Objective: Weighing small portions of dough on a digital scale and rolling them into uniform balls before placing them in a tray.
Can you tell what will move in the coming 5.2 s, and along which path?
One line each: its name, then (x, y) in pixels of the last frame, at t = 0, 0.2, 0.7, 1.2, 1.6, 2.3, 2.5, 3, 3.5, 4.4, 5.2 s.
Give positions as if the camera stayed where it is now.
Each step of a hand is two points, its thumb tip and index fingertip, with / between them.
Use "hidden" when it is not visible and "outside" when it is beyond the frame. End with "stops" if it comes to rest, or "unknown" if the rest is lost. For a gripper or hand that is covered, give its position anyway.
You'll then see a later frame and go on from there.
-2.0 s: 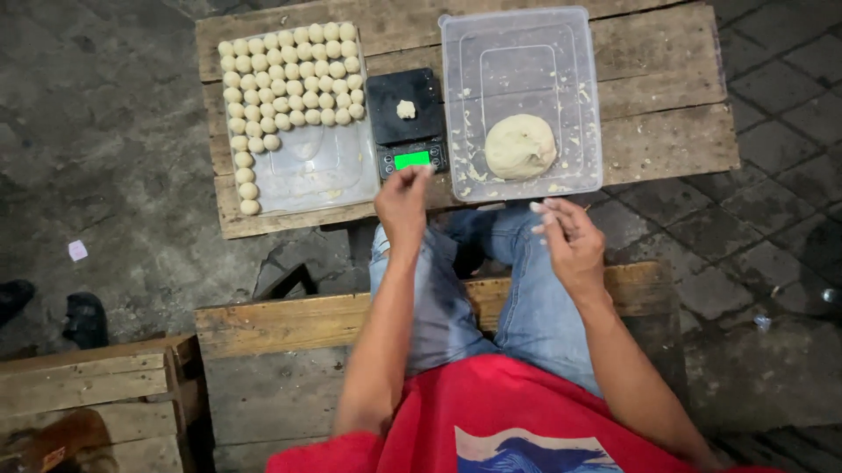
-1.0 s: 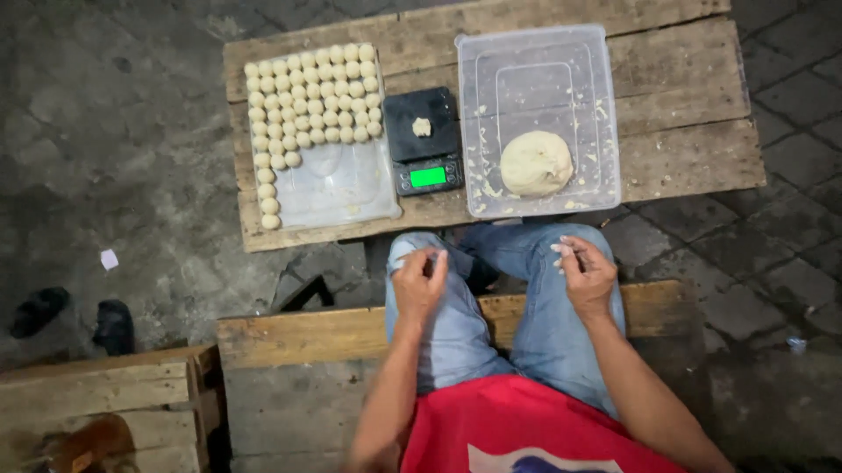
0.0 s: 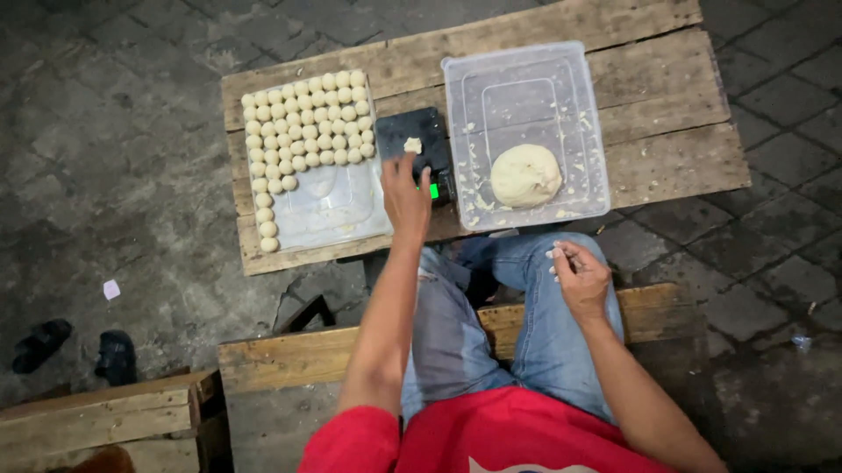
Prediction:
small dough ball: (413, 146) (415, 141) (457, 195) (494, 332) (493, 341) (475, 319) (492, 335) hidden hidden hidden hidden
left hand: (427, 170)/(414, 156) (431, 150)/(412, 137) (446, 196)/(448, 210) (482, 327)/(482, 319) (486, 325)/(487, 332) (481, 328)/(491, 328) (484, 339)/(491, 356) (482, 311)/(501, 303) (449, 283)/(495, 248) (447, 312)/(487, 278) (406, 275)/(444, 236)
right hand: (557, 250)/(557, 244) (558, 251)/(558, 245) (537, 261)/(538, 246) (506, 334)/(503, 328) (498, 348)/(493, 322) (491, 345)/(482, 324) (504, 340)/(506, 306) (481, 340)/(480, 334) (452, 393)/(435, 325) (450, 354)/(433, 292) (434, 340)/(415, 284)

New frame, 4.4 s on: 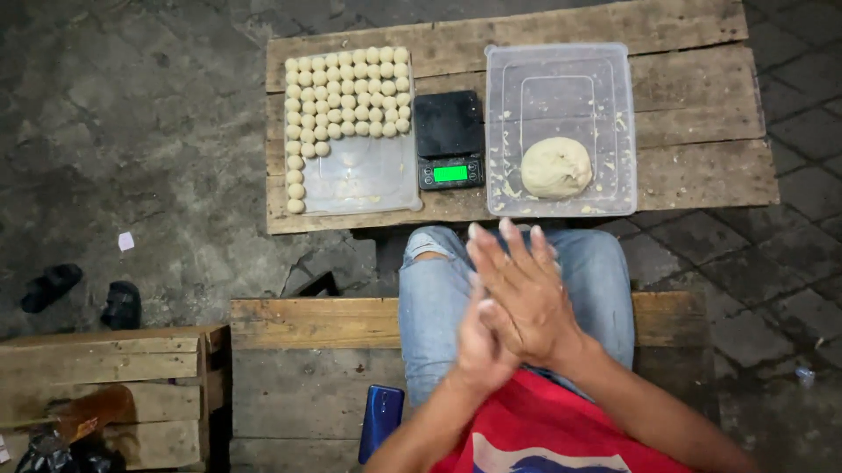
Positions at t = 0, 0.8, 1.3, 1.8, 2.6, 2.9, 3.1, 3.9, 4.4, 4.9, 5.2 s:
small dough ball: hidden hidden (490, 286) (456, 243) (452, 127) (452, 127) (452, 127) (452, 127) (452, 125) (394, 133) (333, 131)
left hand: (478, 275)/(521, 248) (442, 235)/(483, 203) (494, 265)/(487, 254) (451, 245)/(457, 226) (438, 149)/(424, 131) (461, 239)/(450, 252) (461, 232)/(449, 248) (451, 220)/(441, 236) stops
right hand: (485, 307)/(474, 247) (468, 294)/(456, 237) (479, 261)/(476, 216) (580, 251)/(589, 226) (581, 249)/(584, 228) (571, 247)/(575, 227) (566, 248)/(569, 233) (472, 147)/(477, 126) (445, 137)/(449, 111) (391, 142)/(386, 121) (335, 144)/(330, 123)

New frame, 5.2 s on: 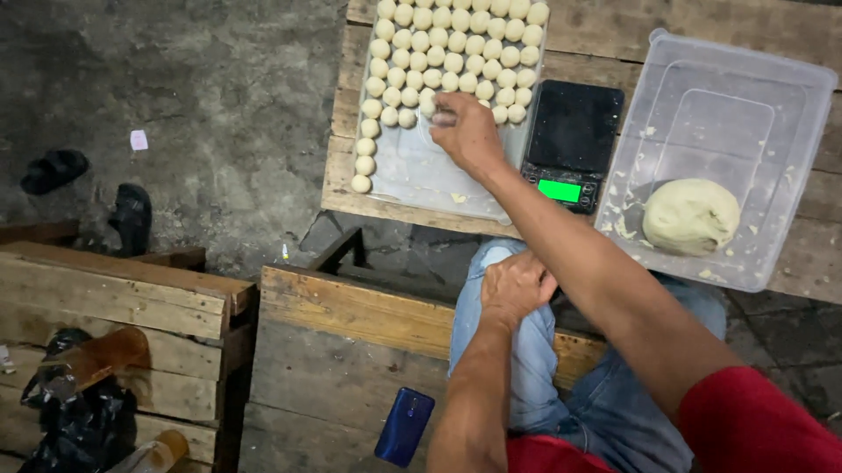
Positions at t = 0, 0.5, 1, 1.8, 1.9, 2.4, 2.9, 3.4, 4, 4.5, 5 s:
small dough piece: hidden hidden hidden hidden hidden (724, 235) (720, 295) (630, 325) (632, 319) (648, 267) (573, 138)
left hand: (554, 268)/(539, 278) (548, 275)/(533, 284) (566, 265)/(546, 277) (639, 292)/(655, 265) (641, 289)/(657, 263) (665, 271)/(657, 258) (669, 274)/(673, 268) (651, 347)/(650, 338) (639, 333)/(636, 319) (661, 279)/(664, 267) (587, 143)/(585, 140)
right hand: (434, 134)/(433, 103) (431, 136)/(432, 113) (598, 233)/(620, 213) (707, 247)/(724, 229) (704, 241)/(716, 227) (743, 243)/(753, 233) (745, 313)/(754, 302) (706, 371)/(705, 326) (696, 363)/(705, 334) (723, 348)/(794, 321) (704, 346)/(725, 318)

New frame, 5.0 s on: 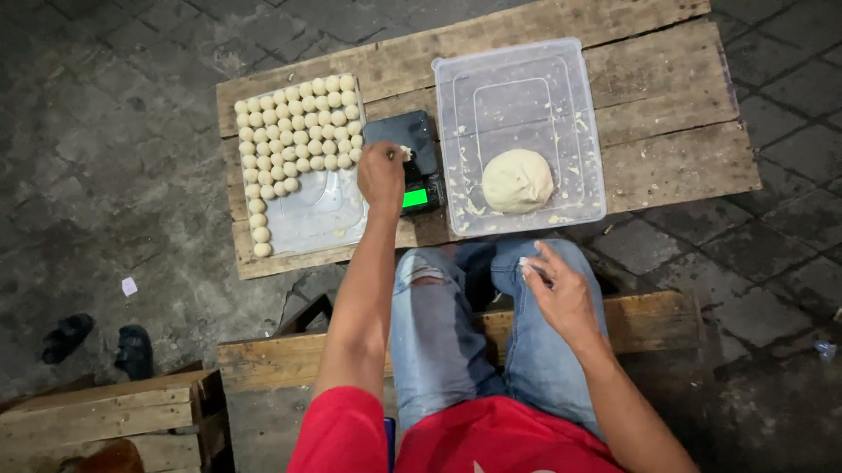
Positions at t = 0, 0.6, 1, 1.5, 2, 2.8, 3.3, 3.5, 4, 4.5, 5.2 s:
left hand: (398, 153)/(396, 152) (400, 163)/(397, 151) (472, 209)/(472, 188) (514, 241)/(511, 197) (508, 228)/(497, 209) (393, 146)/(390, 147) (509, 324)/(508, 311) (506, 311)/(503, 309) (494, 299)/(495, 295) (494, 298)/(495, 297) (472, 265)/(460, 249)
right hand: (527, 271)/(539, 243) (539, 220)/(550, 199) (519, 198)/(517, 181) (533, 197)/(539, 185) (546, 219)/(543, 189) (553, 258)/(553, 241) (525, 268)/(524, 248) (524, 271)/(523, 253) (520, 269)/(519, 254) (526, 211)/(540, 195) (487, 223)/(492, 230)

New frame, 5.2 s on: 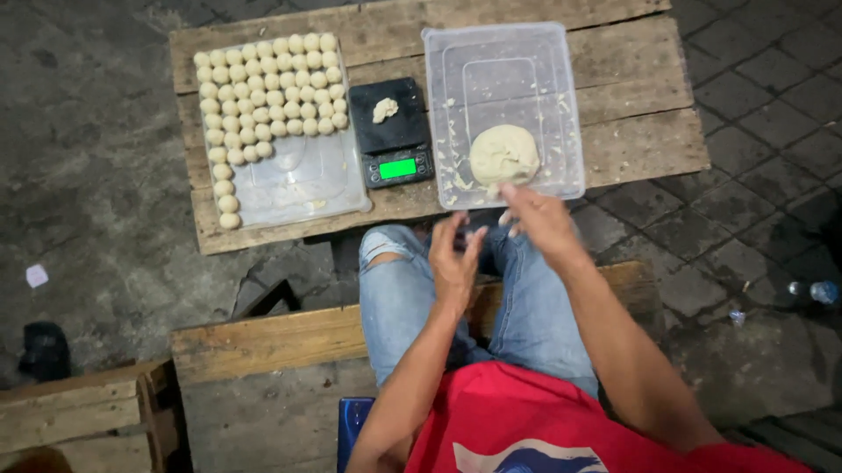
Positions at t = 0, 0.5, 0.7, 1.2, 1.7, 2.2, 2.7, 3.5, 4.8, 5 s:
small dough piece: (384, 109) (384, 109) (384, 109) (384, 109) (384, 109) (384, 109) (384, 109) (429, 225) (479, 302) (475, 303)
left hand: (480, 231)/(467, 215) (408, 155)/(393, 146) (387, 105)/(385, 100) (440, 215)/(437, 206) (481, 267)/(474, 264) (477, 263)/(476, 252) (477, 258)/(478, 251) (414, 250)/(411, 233) (478, 310)/(479, 293) (474, 310)/(474, 293)
right hand: (498, 187)/(497, 197) (521, 200)/(499, 208) (513, 235)/(501, 233) (495, 241)/(490, 238) (478, 255)/(481, 237) (432, 322)/(443, 256) (385, 117)/(394, 97) (431, 222)/(432, 209) (496, 306)/(494, 294) (490, 305)/(486, 286)

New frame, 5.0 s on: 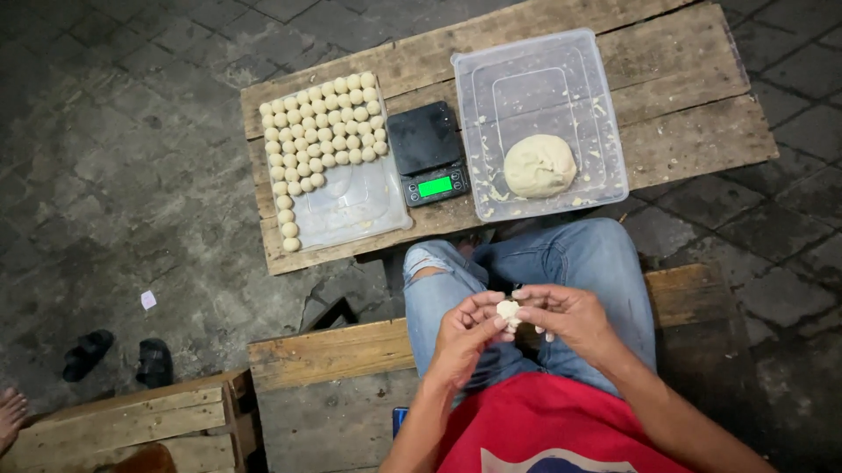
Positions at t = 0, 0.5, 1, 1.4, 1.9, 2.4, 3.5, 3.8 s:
small dough piece: (508, 311) (512, 301) (493, 300) (510, 307) (506, 310) hidden hidden hidden
left hand: (502, 318)/(503, 301) (509, 308)/(511, 293) (488, 302)/(487, 292) (494, 306)/(496, 293) (474, 290)/(491, 278) (454, 273)/(499, 243) (446, 324)/(489, 272) (451, 311)/(487, 268)
right hand: (520, 313)/(516, 294) (520, 307)/(520, 289) (511, 323)/(513, 287) (526, 314)/(527, 303) (505, 319)/(511, 299) (489, 330)/(480, 269) (438, 350)/(421, 291) (441, 329)/(431, 268)

